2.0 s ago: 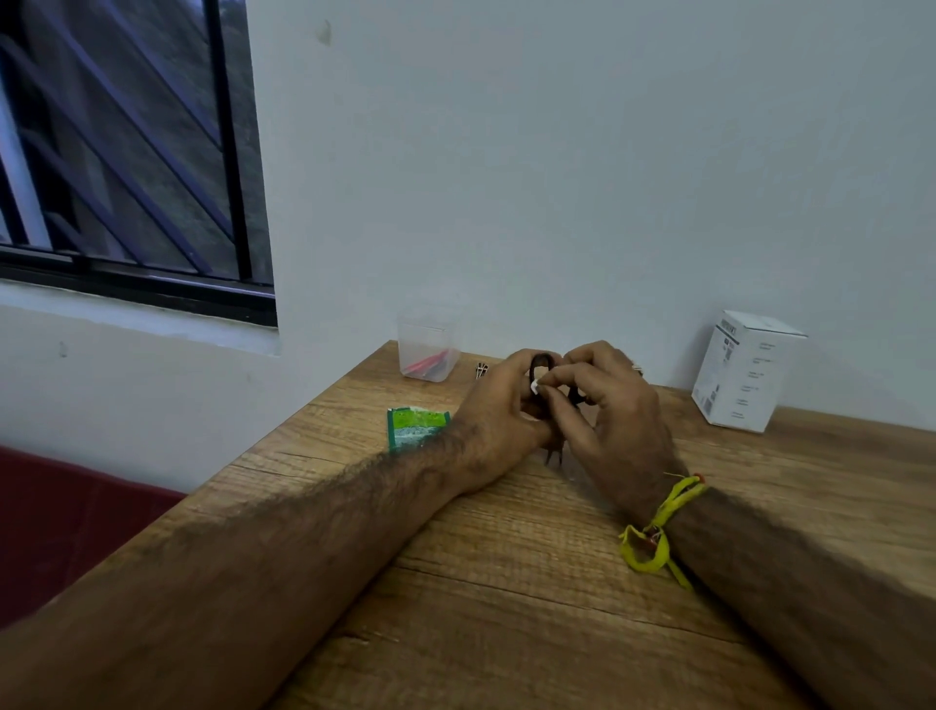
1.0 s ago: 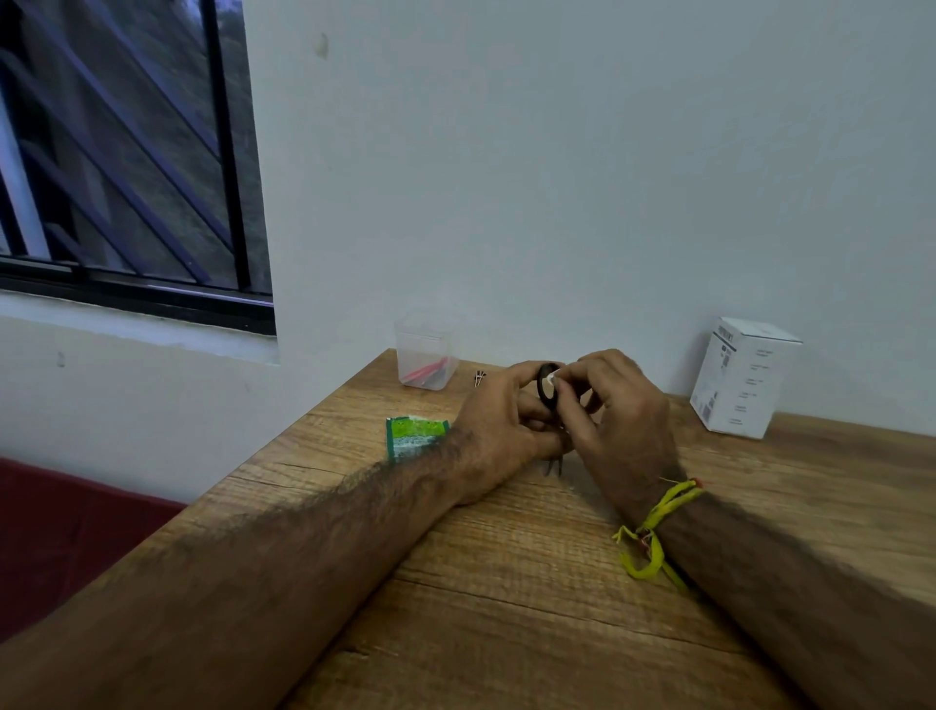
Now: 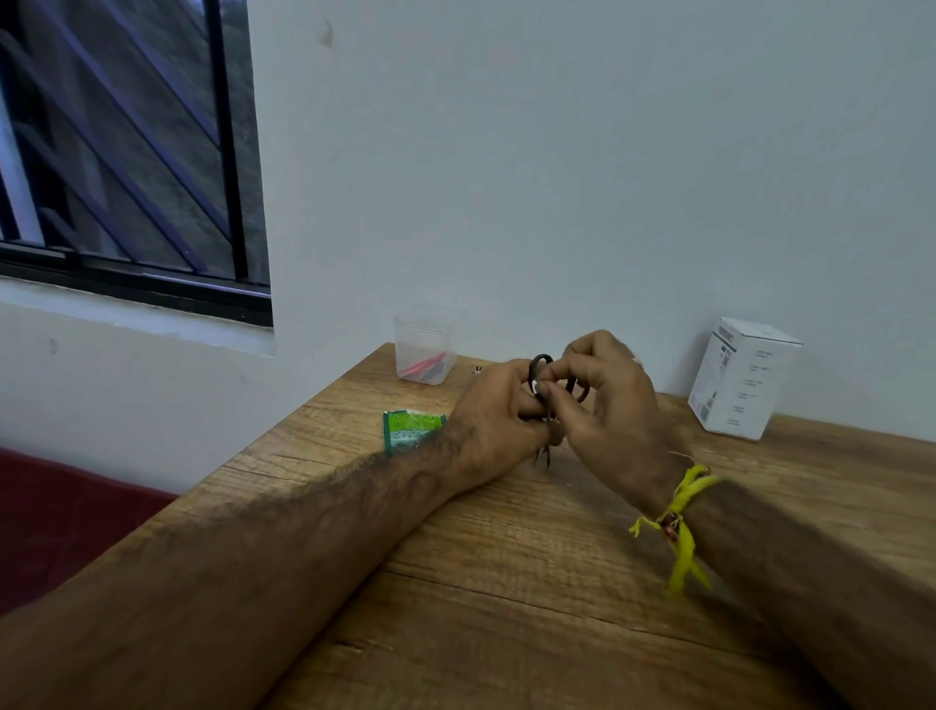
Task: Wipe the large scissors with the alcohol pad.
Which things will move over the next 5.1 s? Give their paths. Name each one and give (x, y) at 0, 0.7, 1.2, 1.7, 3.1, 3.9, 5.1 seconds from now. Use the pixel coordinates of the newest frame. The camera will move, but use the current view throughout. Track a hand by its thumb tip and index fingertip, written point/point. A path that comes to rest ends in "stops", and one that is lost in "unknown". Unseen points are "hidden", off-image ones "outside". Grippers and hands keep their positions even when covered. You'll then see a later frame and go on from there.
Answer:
black-handled scissors: (547, 410) (560, 414) (538, 381) (541, 372) (562, 383) (531, 386) (533, 408)
small white alcohol pad: (537, 388) (562, 372) (538, 360) (547, 355) (581, 370) hidden (549, 381)
left hand: (560, 431)/(557, 398) (558, 445)/(564, 408) (543, 409)/(545, 382) (536, 401)/(549, 372) (562, 410)/(571, 382) (535, 418)/(544, 385) (535, 380)/(531, 381)
right hand: (543, 384)/(538, 386) (580, 362)/(574, 363) (540, 356)/(533, 363) (542, 348)/(549, 357) (578, 369)/(581, 373) (571, 379)/(564, 383) (561, 377)/(556, 381)

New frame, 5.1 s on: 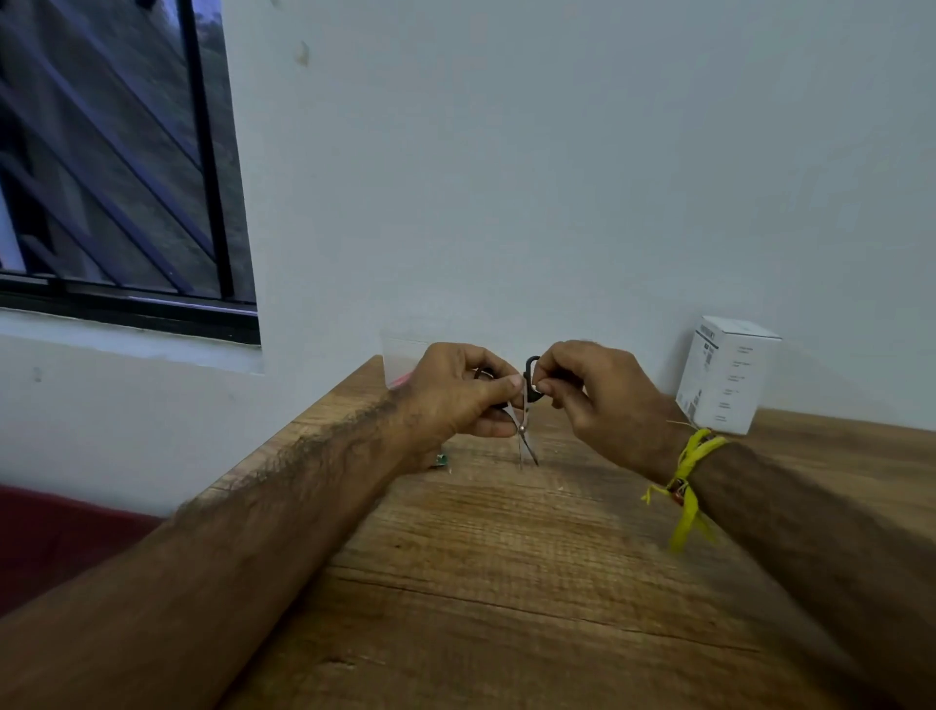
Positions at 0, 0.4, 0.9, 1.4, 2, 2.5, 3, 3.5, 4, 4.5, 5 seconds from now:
black-handled scissors: (521, 414) (527, 421) (523, 425) (529, 427) (532, 431) stops
small white alcohol pad: (535, 386) (529, 389) (516, 437) (529, 435) (545, 421) (543, 445) (539, 445) (540, 429) (542, 415) (540, 434) (538, 437)
left hand: (522, 386)/(518, 387) (514, 383)/(526, 398) (511, 390)/(521, 406) (515, 394)/(522, 405) (520, 399)/(525, 407) (521, 412)/(521, 409) stops
right hand: (547, 382)/(542, 386) (540, 399)/(535, 401) (525, 438)/(520, 436) (533, 433)/(529, 432) (554, 440)/(552, 439) (554, 459)/(553, 461) (552, 455)/(550, 463) (558, 469)/(560, 478) (549, 424)/(550, 425) (547, 432)/(546, 435) (544, 435)/(541, 435)

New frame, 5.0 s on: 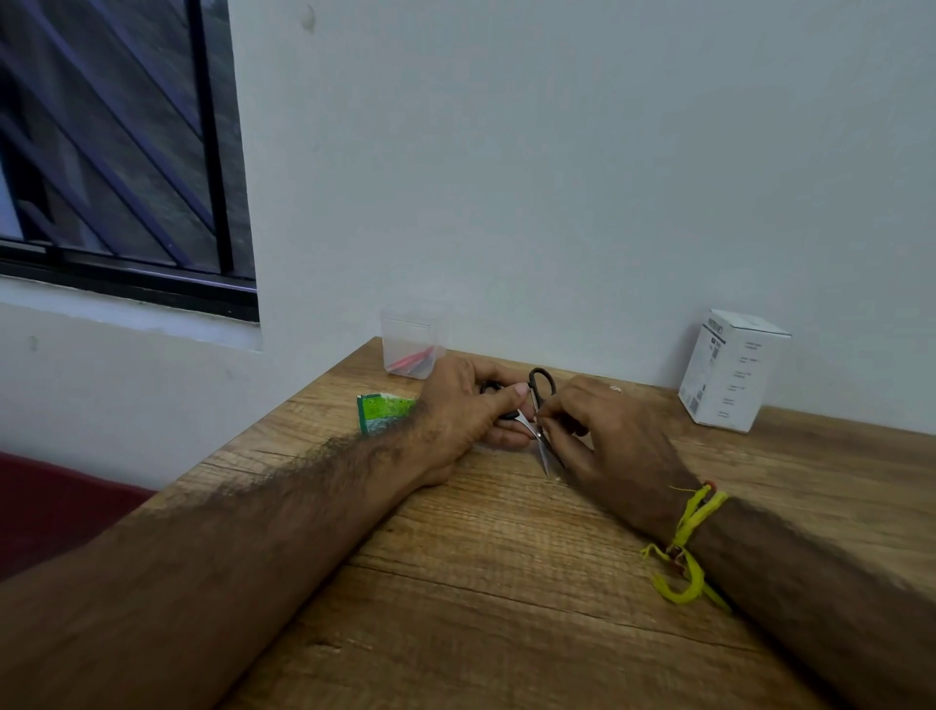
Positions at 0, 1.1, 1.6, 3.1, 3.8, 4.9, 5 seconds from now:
black-handled scissors: (532, 423) (529, 421) (528, 421) (512, 384) (556, 404) (579, 428) (578, 426)
small white alcohol pad: (537, 425) hidden (537, 460) (502, 428) (590, 379) (569, 382) (569, 379)
left hand: (521, 393)/(525, 396) (521, 392)/(529, 396) (518, 393)/(527, 395) (525, 359)/(524, 372) (554, 409)/(555, 397) (575, 424)/(580, 414) (573, 421)/(577, 413)
right hand: (543, 423)/(540, 423) (542, 448)/(541, 454) (543, 464)/(543, 472) (517, 424)/(513, 421) (598, 381)/(598, 384) (585, 382)/(582, 383) (584, 382)/(581, 383)

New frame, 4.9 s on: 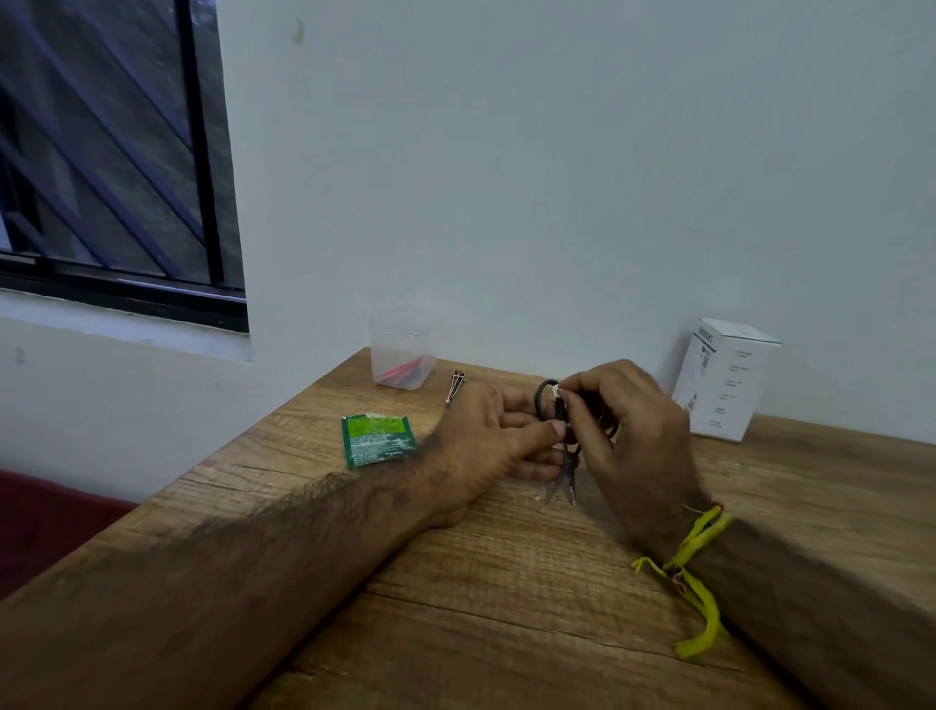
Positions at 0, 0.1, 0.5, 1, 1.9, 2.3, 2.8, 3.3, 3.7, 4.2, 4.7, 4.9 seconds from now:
black-handled scissors: (567, 439) (566, 438) (568, 441) (567, 442) (563, 448) (555, 440) (556, 437) (558, 436) (544, 433) (540, 430) stops
small white alcohol pad: (557, 392) (558, 389) (557, 394) (552, 383) (533, 404) (534, 412) (543, 407) (548, 400) (576, 403) (556, 426) (568, 410) (561, 415)
left hand: (563, 435)/(568, 425) (561, 432)/(566, 424) (564, 433)/(569, 426) (577, 429)/(579, 426) (568, 461)/(573, 417) (564, 447)/(561, 404) (564, 451)/(555, 404) (554, 458)/(555, 410) (546, 449)/(542, 414) (539, 446)/(533, 409) stops
right hand: (573, 393)/(570, 394) (572, 393)/(569, 394) (573, 398)/(570, 400) (570, 386)/(564, 384) (551, 411)/(543, 403) (552, 414)/(547, 407) (559, 411)/(554, 409) (567, 402)/(564, 403) (588, 412)/(585, 410) (570, 431)/(566, 426) (581, 412)/(578, 409) (575, 416)/(573, 415)

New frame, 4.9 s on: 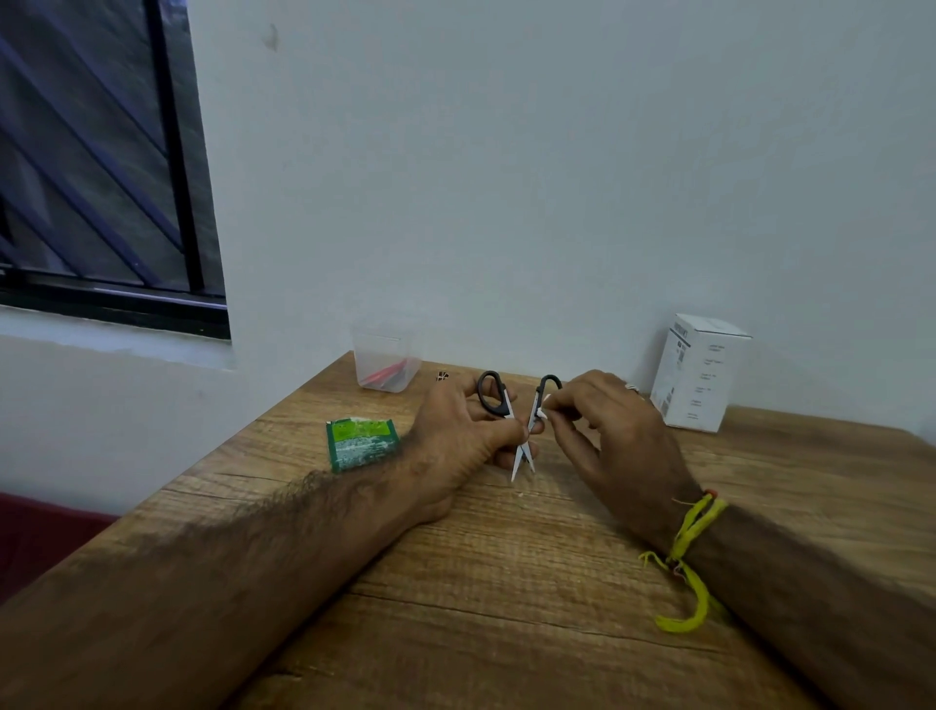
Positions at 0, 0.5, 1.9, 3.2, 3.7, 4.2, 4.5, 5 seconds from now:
black-handled scissors: (522, 425) (522, 426) (529, 429) (529, 413) (518, 409) (517, 408) (514, 407) (507, 405)
small white alcohol pad: (543, 413) (547, 406) (551, 410) (533, 421) (518, 435) (517, 439) (511, 449) (507, 456)
left hand: (525, 440)/(514, 404) (527, 440)/(511, 404) (537, 442)/(526, 403) (519, 399)/(515, 392) (509, 390)/(509, 388) (506, 388)/(509, 385) (506, 386)/(508, 384) (495, 384)/(495, 387)
right hand: (556, 413)/(554, 413) (561, 407)/(560, 406) (560, 398)/(562, 400) (544, 416)/(542, 417) (529, 429)/(526, 430) (524, 435)/(523, 439) (520, 444)/(521, 444) (518, 447)/(520, 450)

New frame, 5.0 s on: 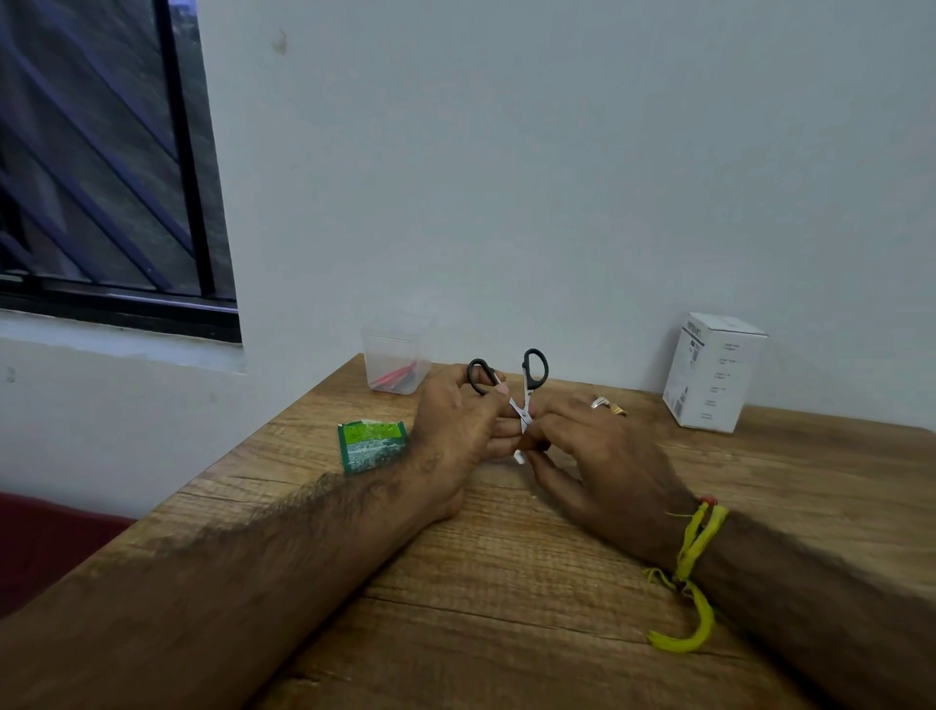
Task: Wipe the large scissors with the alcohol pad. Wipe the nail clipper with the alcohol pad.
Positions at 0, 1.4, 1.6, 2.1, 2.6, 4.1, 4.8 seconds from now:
black-handled scissors: (519, 405) (526, 414) (523, 414) (520, 412) (514, 404) (507, 388) (407, 320)
small white alcohol pad: (519, 457) (533, 437) (530, 438) (529, 448) (534, 451) (576, 382) (521, 388)
left hand: (507, 385)/(507, 388) (514, 391)/(512, 394) (514, 391)/(512, 398) (507, 391)/(504, 394) (499, 387)/(494, 392) (503, 377)/(502, 382) (399, 326)/(399, 323)
right hand: (530, 448)/(532, 451) (545, 433)/(542, 435) (545, 437)/(541, 438) (542, 445)/(538, 441) (545, 446)/(539, 440) (580, 382)/(580, 382) (529, 387)/(527, 389)

